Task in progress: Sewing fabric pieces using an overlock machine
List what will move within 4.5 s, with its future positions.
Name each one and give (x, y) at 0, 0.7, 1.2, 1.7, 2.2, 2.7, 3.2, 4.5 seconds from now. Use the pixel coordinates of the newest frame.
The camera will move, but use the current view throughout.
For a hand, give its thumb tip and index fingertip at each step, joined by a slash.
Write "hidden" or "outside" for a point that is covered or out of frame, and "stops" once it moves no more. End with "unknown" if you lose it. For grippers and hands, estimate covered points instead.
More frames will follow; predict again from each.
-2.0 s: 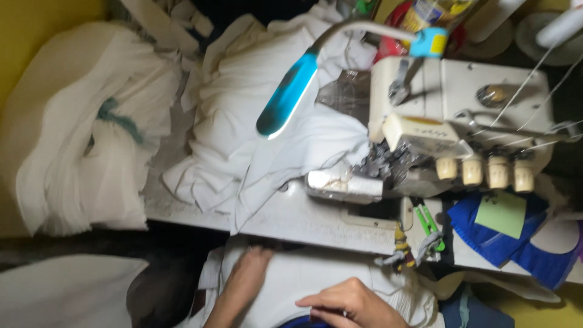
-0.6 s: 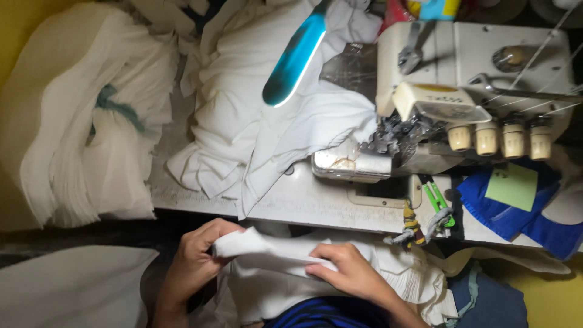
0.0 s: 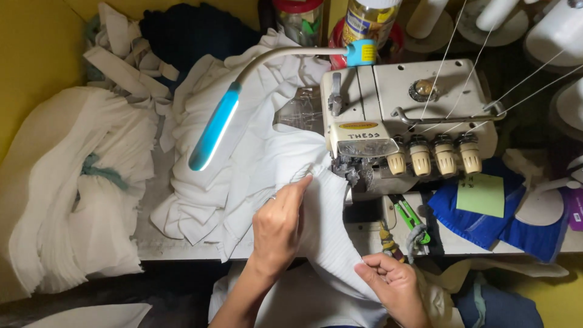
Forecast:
white ribbed fabric piece: (321, 241) (341, 245) (333, 227) (310, 194) (303, 174) (307, 180) (305, 187) (281, 125)
left hand: (293, 202)/(309, 180) (312, 200)/(325, 183) (313, 176)/(322, 165) (310, 102)/(307, 100) (294, 57)/(294, 53) (357, 270)/(365, 262) (338, 242)/(347, 235) (261, 125)/(271, 93)
right hand: (358, 270)/(359, 268) (380, 270)/(384, 265) (370, 269)/(374, 270) (341, 229)/(346, 237) (345, 228)/(348, 226) (375, 267)/(371, 246) (365, 272)/(364, 277) (328, 246)/(335, 268)

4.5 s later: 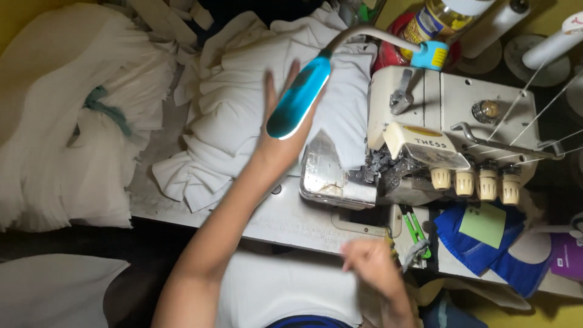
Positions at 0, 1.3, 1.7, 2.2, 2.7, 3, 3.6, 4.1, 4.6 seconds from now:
white ribbed fabric piece: (287, 282) (247, 308) (246, 295) (347, 240) (351, 238) (351, 243) (359, 245) (359, 238) (338, 197)
left hand: (300, 105)/(325, 73) (240, 298)/(237, 292) (210, 280)/(208, 278) (353, 190)/(342, 178) (341, 188)/(331, 192) (344, 196)/(329, 203) (317, 204)/(350, 187) (318, 193)/(343, 173) (350, 122)/(347, 113)
right hand: (343, 244)/(345, 267) (243, 301)/(249, 290) (281, 303)/(284, 290) (361, 262)/(360, 254) (370, 263)/(370, 242) (379, 259)/(372, 262) (388, 257)/(383, 260) (385, 261)/(380, 260) (361, 249)/(361, 251)

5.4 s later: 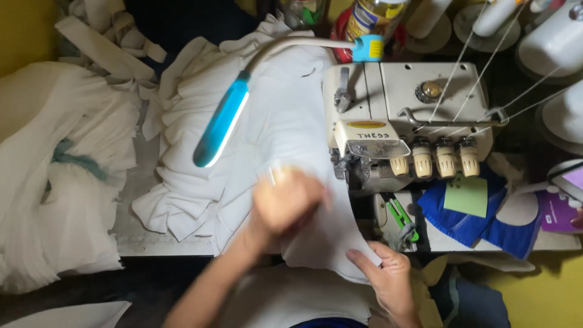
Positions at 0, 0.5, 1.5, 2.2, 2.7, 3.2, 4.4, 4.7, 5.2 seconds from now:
white ribbed fabric piece: (301, 164) (301, 183) (298, 177) (293, 139) (281, 123) stops
white ribbed fabric piece: hidden hidden hidden (282, 296) (282, 296) (273, 293) (245, 288) (304, 260) (326, 236)
left hand: (323, 186)/(318, 188) (356, 276)/(359, 276) (345, 234)/(356, 229) (304, 155)/(317, 165) (273, 150)/(275, 98) (253, 280)/(255, 278) (183, 276)/(178, 280) (280, 234)/(293, 224) (330, 196)/(305, 200)
right hand: (350, 253)/(350, 244) (372, 284)/(366, 244) (369, 265)/(363, 262) (342, 186)/(346, 209) (323, 274)/(326, 286) outside/(274, 325) (281, 306)/(280, 291) (320, 283)/(325, 271) (364, 254)/(358, 257)

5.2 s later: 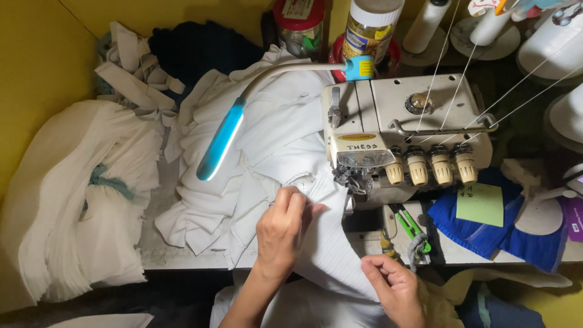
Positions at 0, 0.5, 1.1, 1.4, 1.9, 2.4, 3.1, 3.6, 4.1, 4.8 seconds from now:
white ribbed fabric piece: (323, 246) (325, 252) (337, 260) (342, 252) (317, 221) (302, 190) (308, 200) (312, 205) (309, 200) (298, 179)
left hand: (324, 207)/(301, 211) (305, 202)/(297, 209) (316, 207)/(306, 224) (317, 197)/(308, 214) (311, 150)/(307, 140) (308, 92)/(302, 85) (347, 295)/(354, 285) (351, 296)/(356, 295) (371, 304)/(367, 290) (321, 226)/(331, 218)
right hand: (367, 266)/(361, 268) (365, 268)/(361, 271) (384, 279)/(383, 276) (389, 268)/(389, 265) (345, 269)/(357, 278) (335, 227)/(345, 231) (369, 296)/(363, 268) (381, 305)/(373, 267) (380, 277)/(373, 271) (347, 251)/(346, 229)

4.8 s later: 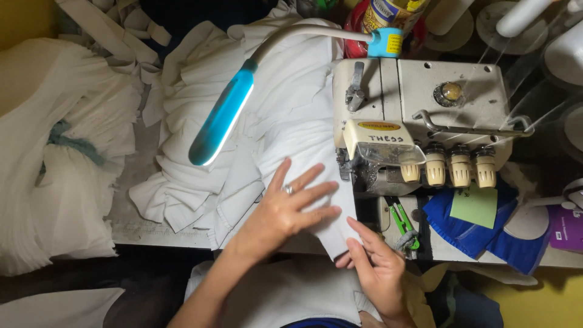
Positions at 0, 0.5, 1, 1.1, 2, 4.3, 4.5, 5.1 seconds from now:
white ribbed fabric piece: (301, 159) (304, 124) (272, 124) stops
white ribbed fabric piece: hidden (271, 288) (271, 288) (271, 288) (270, 313) (286, 280) (318, 277) (328, 236)
left hand: (325, 216)/(338, 208) (292, 138)/(327, 144) (242, 175)/(233, 139) (242, 222)/(250, 213) (262, 297)/(261, 294) (228, 241)/(237, 219) (317, 229)/(312, 216) (315, 199)/(303, 209)
right hand: (349, 243)/(350, 219) (345, 206)/(337, 184) (319, 306)/(306, 291) (313, 324)/(300, 307) (280, 327)/(269, 310) outside (351, 277)/(353, 277) (357, 252)/(354, 261)

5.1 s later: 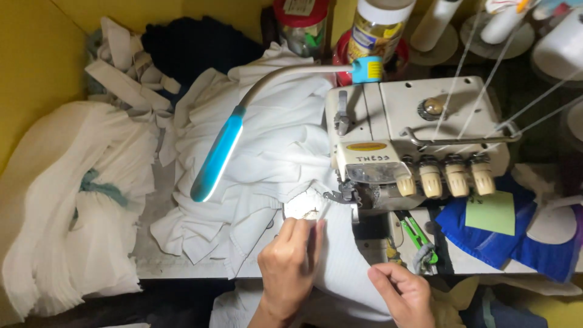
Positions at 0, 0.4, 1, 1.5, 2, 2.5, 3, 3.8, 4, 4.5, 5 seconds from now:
white ribbed fabric piece: (339, 260) (342, 248) (324, 222) (307, 197) (312, 206) (317, 213) (313, 209) (315, 215) (315, 217) (314, 209) (306, 202)
left hand: (321, 224)/(312, 235) (319, 207)/(311, 224) (319, 161)/(309, 164) (310, 94)/(303, 94) (358, 298)/(352, 277) (373, 315)/(366, 321) (352, 263)/(361, 261) (349, 297)/(358, 293) (333, 292)/(343, 292) (366, 299)/(371, 293) (343, 255)/(350, 252)
right hand: (372, 273)/(371, 282) (379, 256)/(378, 263) (354, 260)/(362, 267) (352, 239)/(354, 235) (366, 287)/(364, 280) (394, 310)/(382, 281) (371, 305)/(378, 307) (394, 298)/(396, 262) (384, 292)/(373, 270) (375, 283)/(368, 284) (369, 295)/(377, 311)

